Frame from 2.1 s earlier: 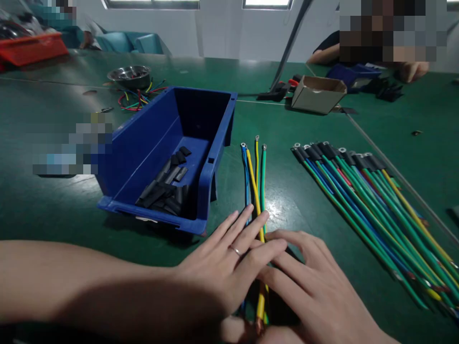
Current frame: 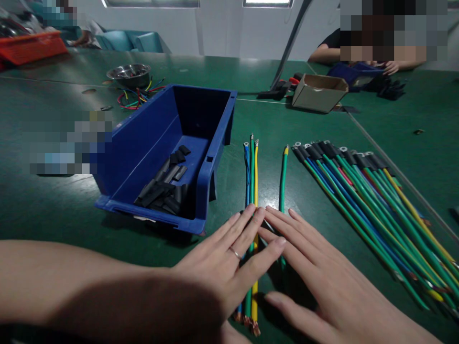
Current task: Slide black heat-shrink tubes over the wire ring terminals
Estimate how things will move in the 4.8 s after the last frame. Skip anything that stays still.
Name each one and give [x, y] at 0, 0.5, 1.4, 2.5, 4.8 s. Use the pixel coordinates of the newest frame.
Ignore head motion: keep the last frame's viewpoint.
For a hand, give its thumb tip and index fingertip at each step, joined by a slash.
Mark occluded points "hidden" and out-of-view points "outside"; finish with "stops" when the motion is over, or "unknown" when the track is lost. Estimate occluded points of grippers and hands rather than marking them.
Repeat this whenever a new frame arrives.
green and yellow striped wire: [283, 220] [283, 220] [282, 226] [314, 227] [342, 203]
left hand: [250, 271]/[282, 244] [245, 266]/[267, 239] [250, 298]/[279, 255] [251, 280]/[266, 257] [147, 170]/[150, 152]
right hand: [271, 290]/[258, 228] [272, 290]/[253, 230] [287, 246]/[277, 210] [304, 226]/[298, 198] [351, 215]/[351, 201]

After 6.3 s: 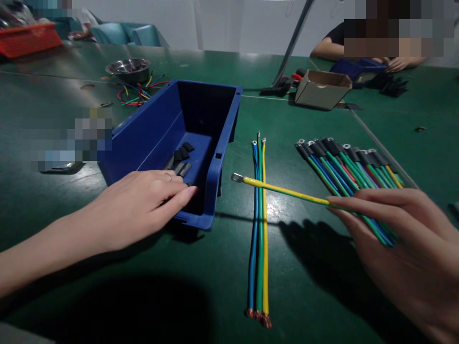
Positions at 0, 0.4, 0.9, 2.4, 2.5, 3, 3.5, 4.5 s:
green and yellow striped wire: [330, 203] [326, 206] [327, 208] [339, 220] [339, 220] [345, 230] [367, 227] [354, 211]
left hand: [192, 191]/[173, 211] [195, 192]/[176, 210] [197, 196]/[179, 211] [194, 200]/[175, 219] [194, 200]/[175, 219] [192, 207]/[173, 213] [194, 211]/[184, 213] [192, 227]/[198, 226]
right hand: [334, 208]/[334, 204] [333, 212]/[332, 206] [332, 212]/[331, 205] [315, 230]/[333, 221] [314, 230]/[332, 221] [324, 230]/[345, 231] [358, 234]/[360, 225] [346, 221]/[325, 210]

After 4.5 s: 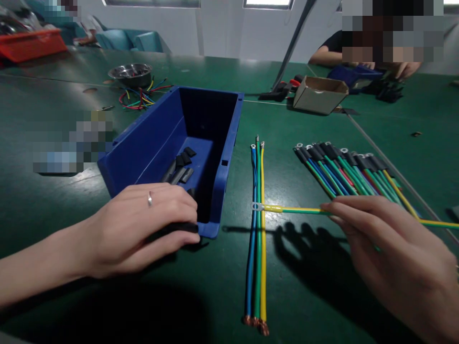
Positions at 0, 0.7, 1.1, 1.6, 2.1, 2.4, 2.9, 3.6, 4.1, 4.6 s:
green and yellow striped wire: [351, 215] [348, 218] [355, 227] [364, 242] [363, 255] [362, 246] [364, 254] [364, 249] [360, 256] hidden
black heat-shrink tube: hidden hidden hidden [268, 273] [260, 278] [255, 270] [257, 270] [253, 264] [253, 269] [254, 270]
left hand: [190, 231]/[195, 229] [239, 340]/outside [273, 259]/[275, 304] [280, 280]/[276, 286] [268, 286]/[257, 291] [263, 272]/[256, 286] [267, 289]/[258, 276] [256, 285]/[260, 277] [250, 303]/[261, 278] [246, 308]/[264, 280]
right hand: [344, 225]/[323, 214] [345, 224]/[338, 217] unknown

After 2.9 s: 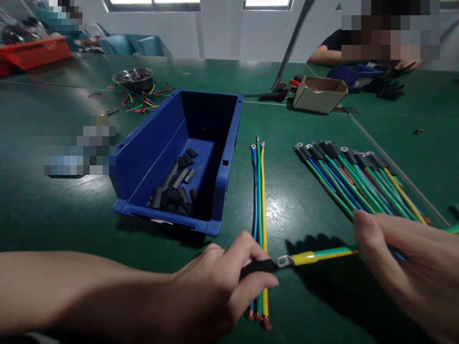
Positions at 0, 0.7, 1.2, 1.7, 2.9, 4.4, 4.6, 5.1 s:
green and yellow striped wire: [362, 249] [363, 245] [359, 252] hidden [363, 237] [357, 241] [358, 241] [350, 239]
black heat-shrink tube: [258, 268] [255, 261] [255, 266] [256, 267] [290, 230] [295, 239] [297, 239] [285, 240]
left hand: [268, 285]/[260, 273] [258, 281]/[262, 274] [252, 298]/[262, 274] [248, 303]/[265, 276] [252, 268]/[267, 224] [255, 285]/[274, 235] [260, 267]/[268, 232] [263, 258]/[262, 235]
right hand: [353, 223]/[368, 255] [348, 222]/[359, 243] [340, 230]/[356, 253] unknown

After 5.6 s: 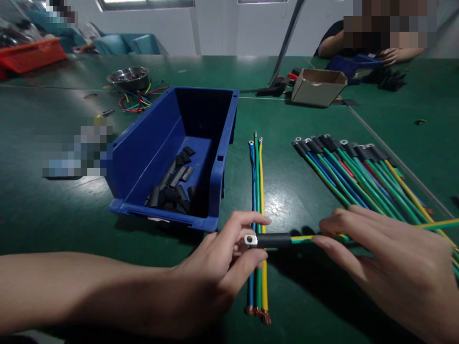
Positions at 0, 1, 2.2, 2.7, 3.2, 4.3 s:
green and yellow striped wire: [341, 237] [341, 236] [344, 238] [344, 244] [339, 242] [329, 245]
black heat-shrink tube: [273, 240] [274, 248] [282, 251] [279, 255] stops
left hand: [261, 248]/[263, 226] [263, 251]/[263, 245] [268, 260]/[265, 259] [266, 264]/[267, 265] [263, 269]/[258, 279] [272, 273]/[267, 262]
right hand: [315, 240]/[328, 239] [304, 242]/[323, 240] [315, 243]/[332, 244] [313, 246]/[330, 249] [313, 245]/[331, 251] [319, 256]/[318, 251]

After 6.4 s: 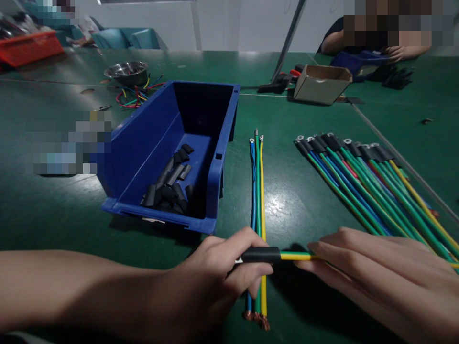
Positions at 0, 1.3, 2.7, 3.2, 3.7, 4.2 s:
green and yellow striped wire: [330, 257] [336, 268] [342, 263] [345, 265] [352, 256] [353, 257]
black heat-shrink tube: [261, 255] [264, 268] [274, 262] [275, 264] [278, 255] [279, 255]
left hand: [252, 289]/[267, 288] [261, 284]/[269, 282] [261, 292]/[255, 305] [256, 275]/[254, 306] [249, 242]/[247, 300] [253, 243]/[250, 294]

